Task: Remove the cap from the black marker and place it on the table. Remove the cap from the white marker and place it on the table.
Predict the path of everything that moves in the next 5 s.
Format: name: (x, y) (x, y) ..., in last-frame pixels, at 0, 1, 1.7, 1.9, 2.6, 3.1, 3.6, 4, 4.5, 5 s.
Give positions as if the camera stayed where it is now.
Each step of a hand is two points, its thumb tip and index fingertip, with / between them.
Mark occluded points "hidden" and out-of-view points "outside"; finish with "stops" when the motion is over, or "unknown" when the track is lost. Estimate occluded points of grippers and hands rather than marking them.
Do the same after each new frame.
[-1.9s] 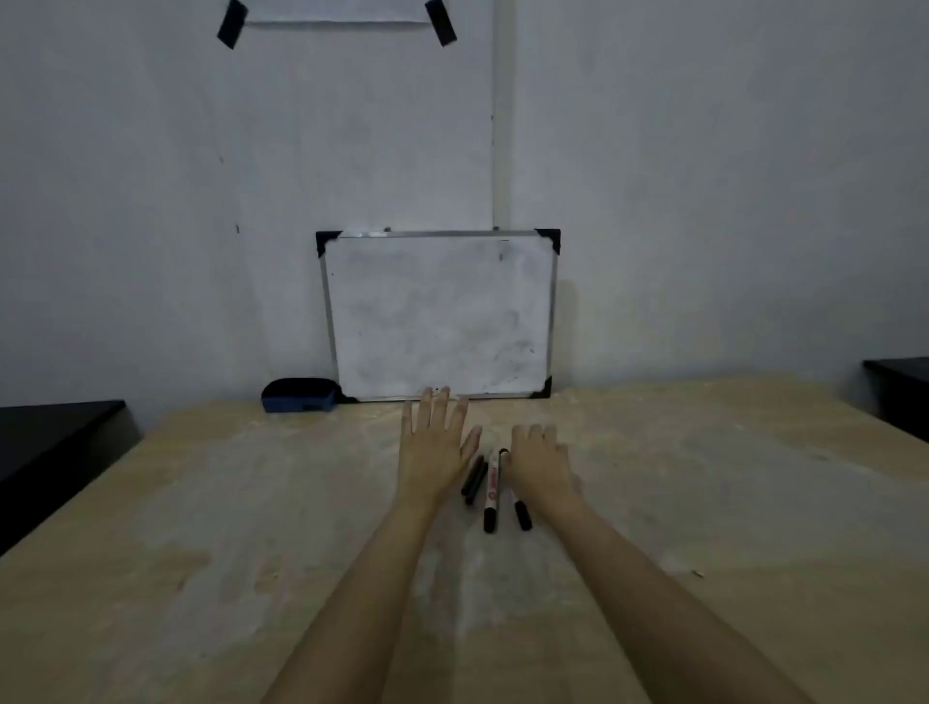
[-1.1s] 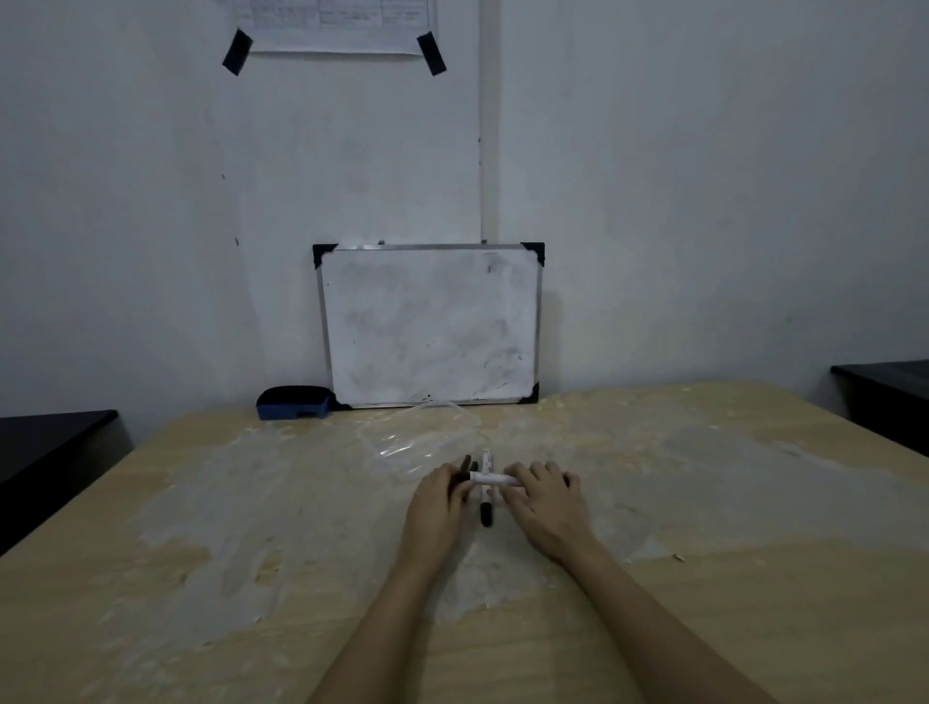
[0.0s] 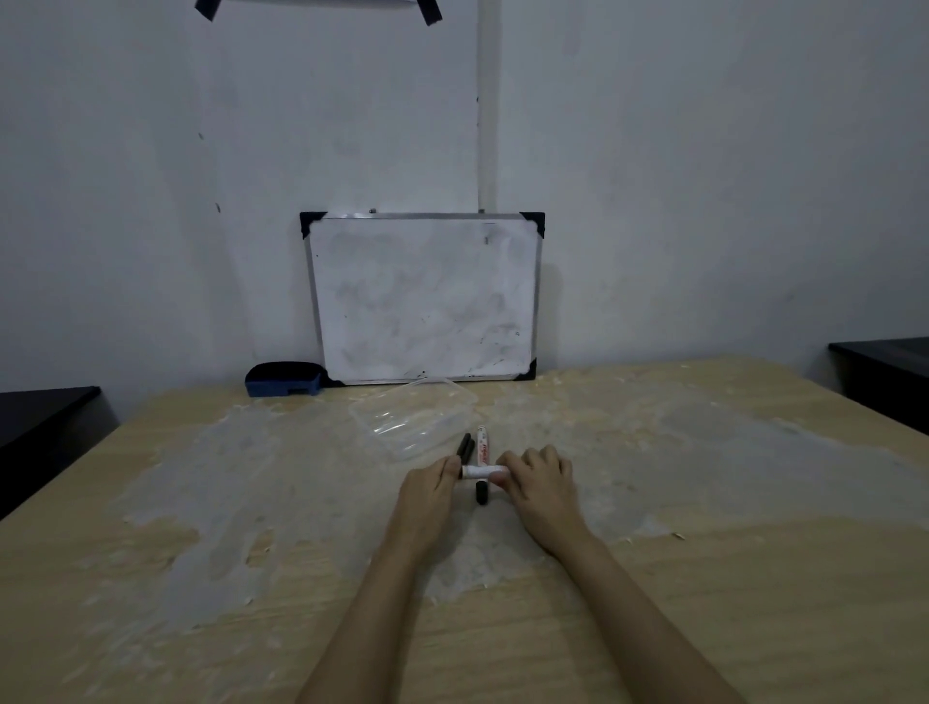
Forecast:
white marker with black cap: (502, 472) (501, 452) (494, 425) (501, 422) (557, 431) (549, 457) (543, 460) (557, 455) (550, 449) (551, 448)
black marker end plug: (457, 472) hidden hidden hidden (444, 492) stops
black ink cartridge: hidden hidden hidden hidden (477, 444) (414, 396) (401, 416) stops
left hand: (454, 452)/(475, 478) (453, 463)/(471, 470) (464, 466)/(483, 470) (467, 470)/(483, 473) (449, 457)/(444, 453) (398, 391)/(389, 393) (452, 453)/(440, 454) (422, 445)/(428, 442) (439, 469)/(448, 447) (439, 468)/(447, 441)
right hand: (488, 476)/(497, 471) (501, 435)/(527, 394) (487, 426)/(513, 370) (495, 425)/(520, 371) (567, 423)/(608, 416) (558, 446)/(596, 440) (552, 450)/(589, 445) (562, 448)/(602, 446) stops

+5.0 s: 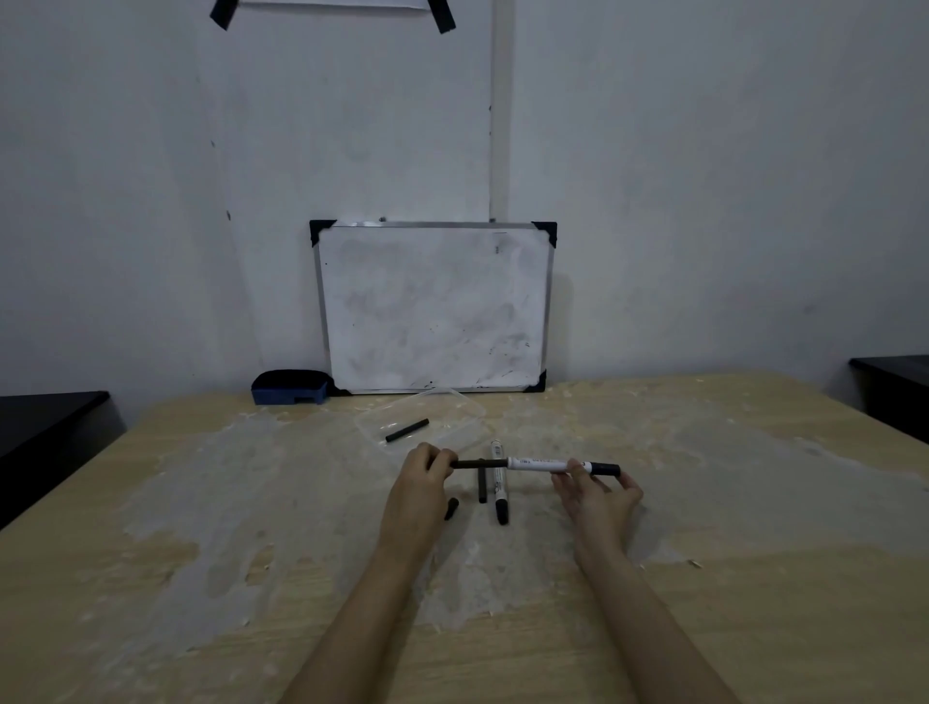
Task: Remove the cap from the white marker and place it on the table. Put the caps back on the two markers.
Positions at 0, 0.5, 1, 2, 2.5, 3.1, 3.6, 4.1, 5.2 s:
white marker with black cap: (562, 466) (543, 461) (546, 473) (541, 477) (538, 481) (551, 469) (515, 474) (517, 484) (517, 484)
white marker with red label: (501, 485) (501, 485) (501, 485) (501, 485) (501, 485) (495, 473) (467, 440) (489, 430) (514, 488)
black marker end plug: (451, 508) (462, 496) (472, 483) (482, 479) (481, 483) (527, 462) (500, 448) stops
white marker end plug: (498, 447) (498, 447) (498, 447) (498, 447) (498, 447) (496, 448) (481, 410) (459, 407) hidden
left hand: (445, 484)/(453, 457) (490, 470)/(471, 444) (480, 486)/(480, 477) (488, 481)/(496, 469) (478, 488)/(485, 471) (523, 504)/(509, 483) (459, 462)/(466, 461) (478, 454)/(461, 437) (477, 453)/(480, 505)
right hand: (571, 462)/(614, 461) (552, 457)/(570, 453) (551, 467)/(585, 454) (548, 467)/(579, 454) (545, 471)/(572, 461) (548, 463)/(553, 462) (514, 481)/(518, 460) (519, 456)/(507, 433) (537, 464)/(528, 505)

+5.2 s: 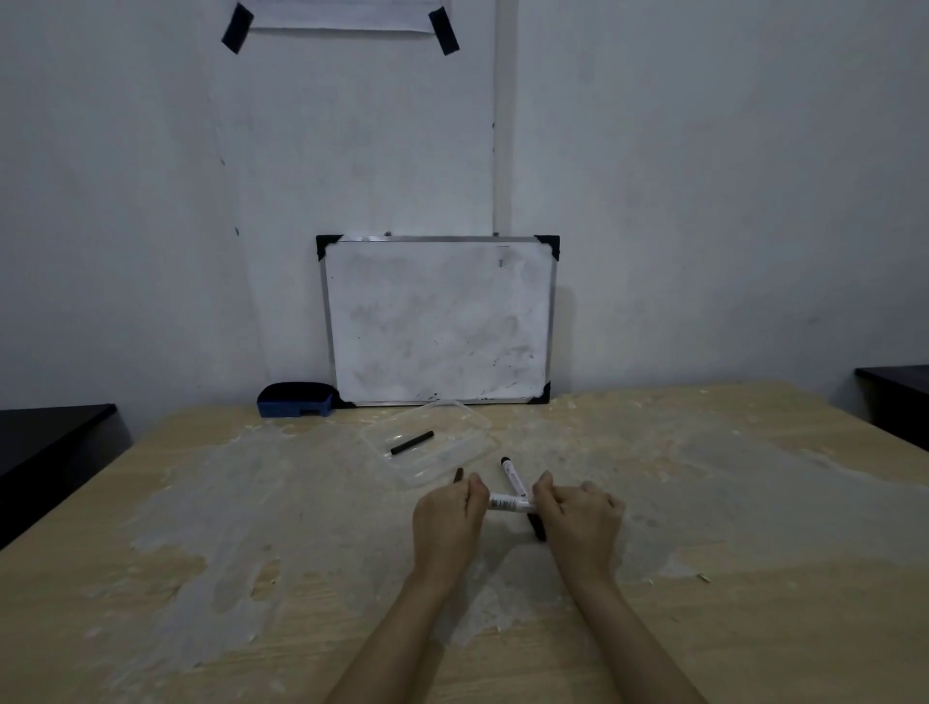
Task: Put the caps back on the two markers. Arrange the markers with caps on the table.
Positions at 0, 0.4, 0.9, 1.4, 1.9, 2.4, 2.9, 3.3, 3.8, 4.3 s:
white marker with red label: (523, 504) (528, 502) (526, 505) (560, 482) (518, 484) (531, 476) (537, 458) (577, 481) (558, 485) (563, 485)
black ink cartridge: (459, 476) (459, 476) (459, 476) (459, 476) (459, 476) (459, 476) (459, 476) (459, 476) (459, 476) (481, 463)
black ink cartridge: hidden hidden hidden hidden hidden hidden (481, 517) (415, 424) hidden hidden
left hand: (483, 466)/(486, 519) (468, 476)/(479, 516) (481, 468)/(483, 521) (426, 468)/(435, 510) (449, 503)/(432, 491) (477, 479)/(487, 488) (487, 499)/(500, 507) (401, 427)/(398, 426) (444, 436)/(426, 438) (445, 465)/(443, 454)
right hand: (543, 477)/(534, 519) (550, 458)/(556, 495) (542, 475)/(541, 508) (574, 460)/(570, 488) (540, 497)/(530, 475) (538, 469)/(553, 454) (547, 437)/(575, 408) (596, 476)/(633, 484) (574, 476)/(607, 483) (584, 475)/(613, 479)

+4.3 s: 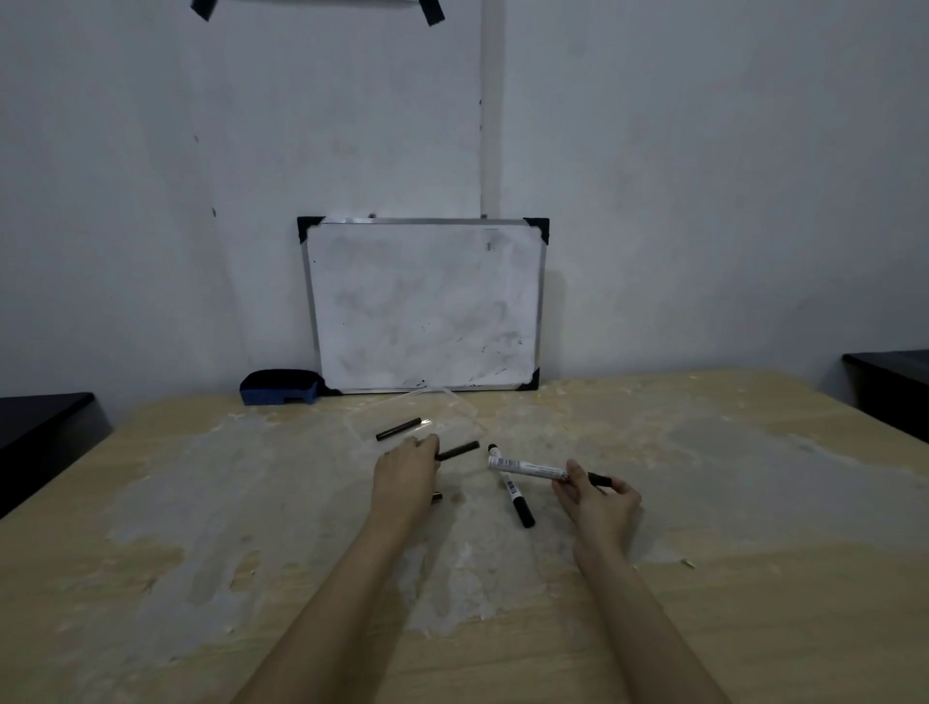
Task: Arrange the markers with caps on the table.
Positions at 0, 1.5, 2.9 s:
white marker with red label: (550, 472) (535, 476) (531, 487)
white marker end plug: (436, 496) (458, 479) (472, 501)
left hand: (431, 452)/(429, 442) (456, 482)/(464, 474) (468, 498)/(487, 496)
right hand: (570, 462)/(600, 465) (555, 464)/(585, 463) (524, 474)/(572, 461)

